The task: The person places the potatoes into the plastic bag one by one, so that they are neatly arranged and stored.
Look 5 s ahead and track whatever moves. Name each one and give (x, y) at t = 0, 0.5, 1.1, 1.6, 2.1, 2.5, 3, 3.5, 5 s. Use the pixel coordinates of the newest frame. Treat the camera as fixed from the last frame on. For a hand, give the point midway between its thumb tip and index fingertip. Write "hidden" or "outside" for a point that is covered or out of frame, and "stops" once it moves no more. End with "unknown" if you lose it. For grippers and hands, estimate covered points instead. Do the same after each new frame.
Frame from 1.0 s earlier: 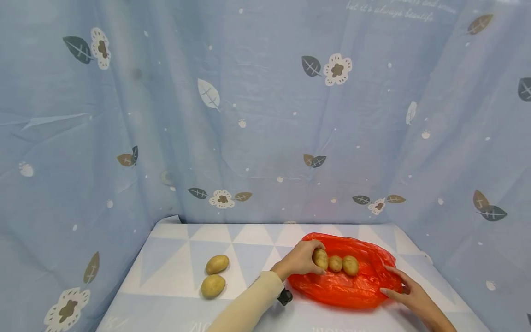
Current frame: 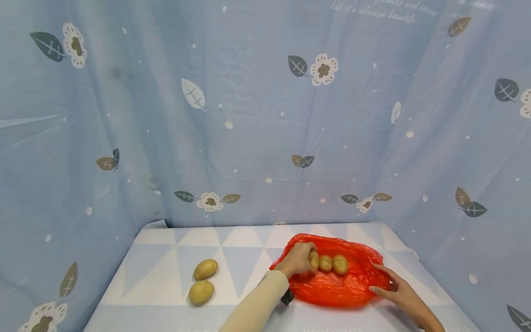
left hand: (315, 262) (313, 261) (312, 253) (297, 249) (266, 249) (245, 260) (223, 267) (204, 277) (204, 295)

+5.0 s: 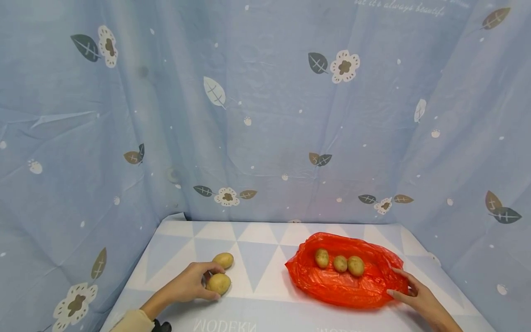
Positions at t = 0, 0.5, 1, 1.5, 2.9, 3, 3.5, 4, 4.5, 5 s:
plump yellow potato: (218, 284) (229, 276) (246, 267) (266, 263) (321, 263) (325, 263) (330, 268) (328, 271) (328, 274) (327, 276)
left hand: (220, 286) (230, 279) (247, 270) (267, 266) (323, 266) (326, 267) (330, 271) (328, 274) stops

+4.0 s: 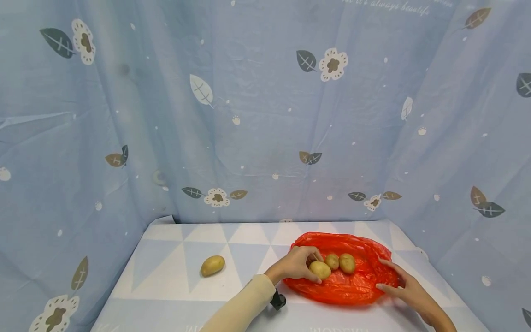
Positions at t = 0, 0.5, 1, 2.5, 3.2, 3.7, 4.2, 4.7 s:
left hand: (320, 274) (320, 277) (318, 273) (247, 249) (219, 254) (205, 258) (205, 264) (207, 265)

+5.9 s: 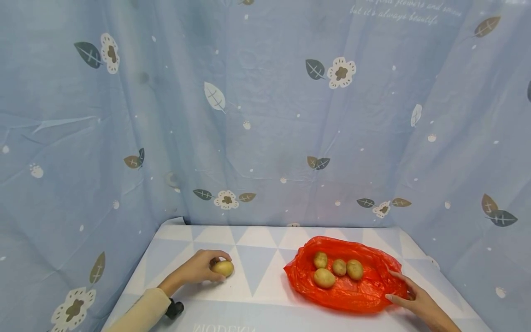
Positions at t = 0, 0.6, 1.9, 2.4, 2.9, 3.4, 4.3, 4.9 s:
oblong yellow potato: (222, 268) (226, 259) (247, 258) (261, 257) (274, 256) (289, 256) (315, 266) (338, 271)
left hand: (225, 270) (227, 261) (248, 260) (263, 259) (276, 259) (291, 259) (319, 268) (342, 274)

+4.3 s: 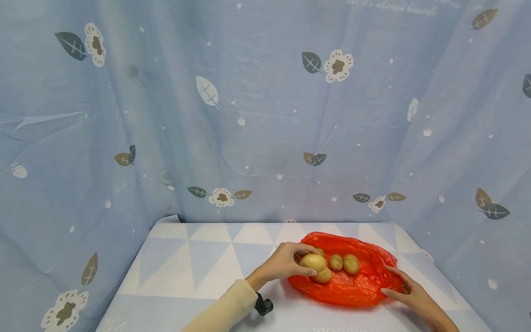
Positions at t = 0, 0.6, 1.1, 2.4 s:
oblong yellow potato: (313, 263) (336, 268) (346, 272) (345, 276)
left hand: (316, 265) (339, 270) (350, 274) (347, 278)

